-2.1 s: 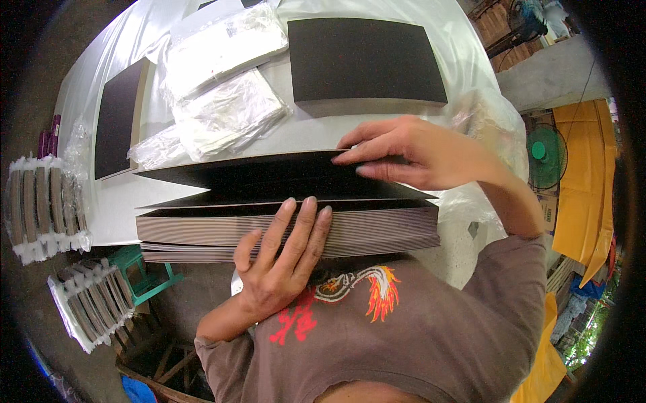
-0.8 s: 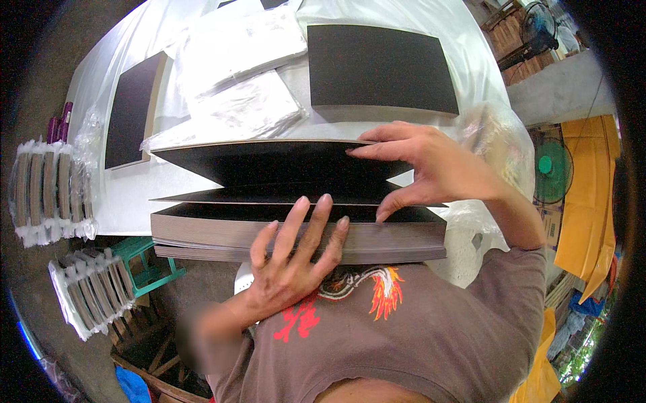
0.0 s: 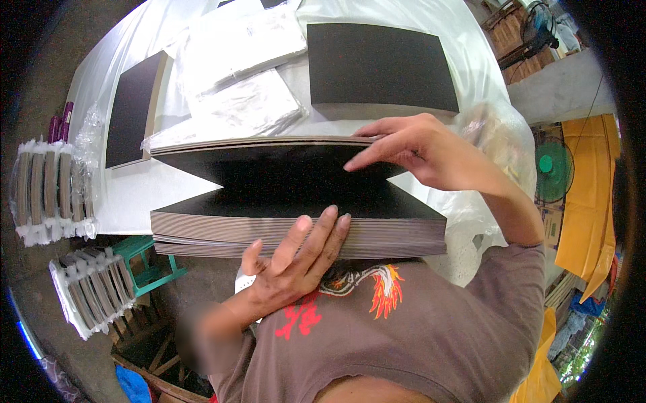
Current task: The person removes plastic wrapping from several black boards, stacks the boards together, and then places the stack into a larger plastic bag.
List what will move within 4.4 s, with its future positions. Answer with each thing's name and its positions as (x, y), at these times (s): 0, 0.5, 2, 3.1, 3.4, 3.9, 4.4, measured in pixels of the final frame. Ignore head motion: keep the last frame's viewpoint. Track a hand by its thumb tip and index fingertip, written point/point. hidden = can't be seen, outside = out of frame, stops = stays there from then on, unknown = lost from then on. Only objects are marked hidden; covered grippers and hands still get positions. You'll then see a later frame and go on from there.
stack of black boards: (283, 158) (286, 157) (284, 144) (281, 139) stops
left hand: (325, 243)/(339, 219) (324, 241)/(335, 219) (322, 238)/(333, 208) stops
right hand: (381, 175)/(355, 150) (381, 213)/(356, 149) (385, 208)/(352, 132) (385, 182)/(352, 138) (381, 159)/(362, 141) (385, 188)/(368, 153) (378, 188)/(360, 137)

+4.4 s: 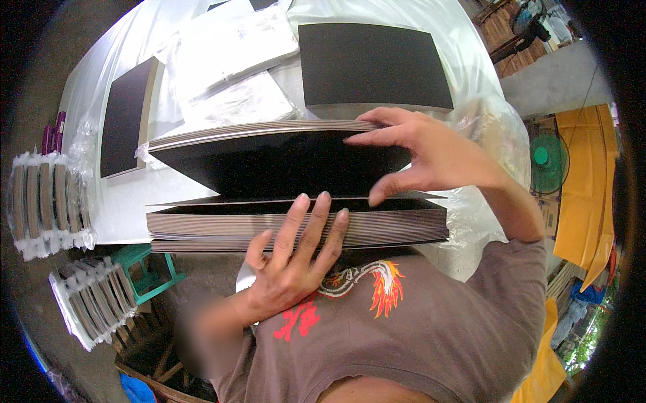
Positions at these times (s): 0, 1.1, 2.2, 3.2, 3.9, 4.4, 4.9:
left hand: (326, 242)/(338, 213) (321, 249)/(338, 223) (326, 248)/(338, 226) (325, 252)/(337, 226) (326, 250)/(338, 226) (328, 246)/(339, 228) (325, 251)/(339, 233)
right hand: (378, 191)/(359, 140) (381, 191)/(349, 148) (379, 199)/(349, 153) (382, 202)/(354, 151) (380, 207)/(355, 158) (381, 190)/(351, 163) (381, 192)/(348, 163)

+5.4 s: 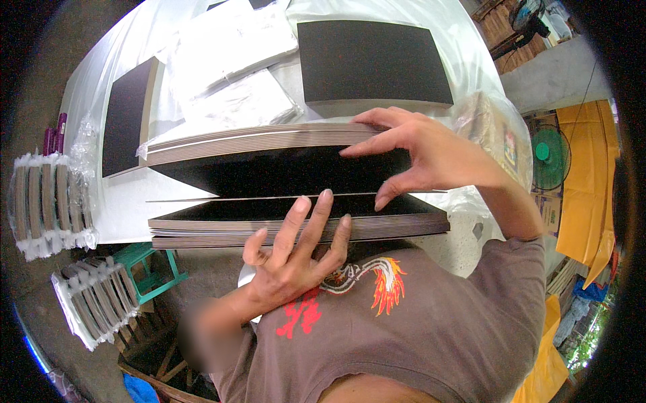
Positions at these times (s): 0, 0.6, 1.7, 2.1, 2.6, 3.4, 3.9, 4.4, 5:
right hand: (382, 201)/(353, 150) (384, 207)/(353, 151) (389, 206)/(352, 144) (389, 204)/(351, 140) (389, 203)/(351, 138) (382, 200)/(357, 150) (380, 178)/(356, 156) (391, 215)/(352, 153) (384, 195)/(353, 161)

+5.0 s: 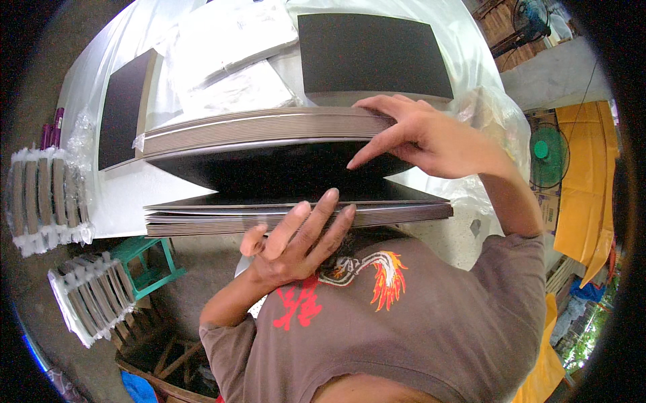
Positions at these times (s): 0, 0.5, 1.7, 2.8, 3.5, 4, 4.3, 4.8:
right hand: (387, 184)/(355, 149) (390, 203)/(358, 139) (385, 188)/(360, 142) (388, 179)/(353, 142) (391, 197)/(352, 137) (385, 188)/(356, 142) (389, 201)/(356, 139) (388, 159)/(355, 148)

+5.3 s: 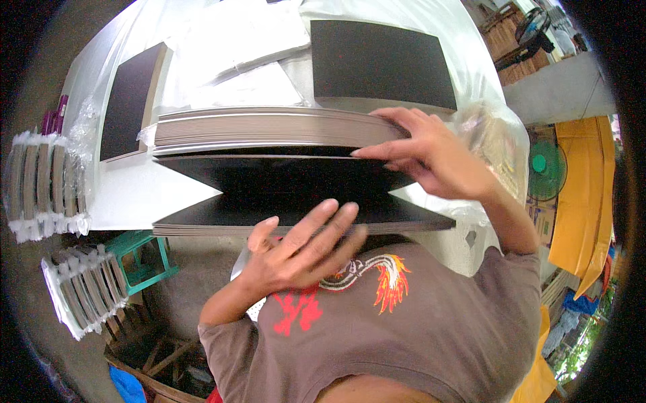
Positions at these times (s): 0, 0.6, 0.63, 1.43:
stack of black boards: (288, 139) (299, 159) (296, 156) (150, 179)
stack of black boards: (303, 219) (285, 230) stops
left hand: (336, 249)/(351, 229) (220, 187)/(200, 139) (223, 182)/(205, 141) (116, 213)/(100, 199)
right hand: (395, 161)/(353, 146) (412, 192)/(429, 141) (406, 188)/(427, 143) (210, 166)/(214, 120)

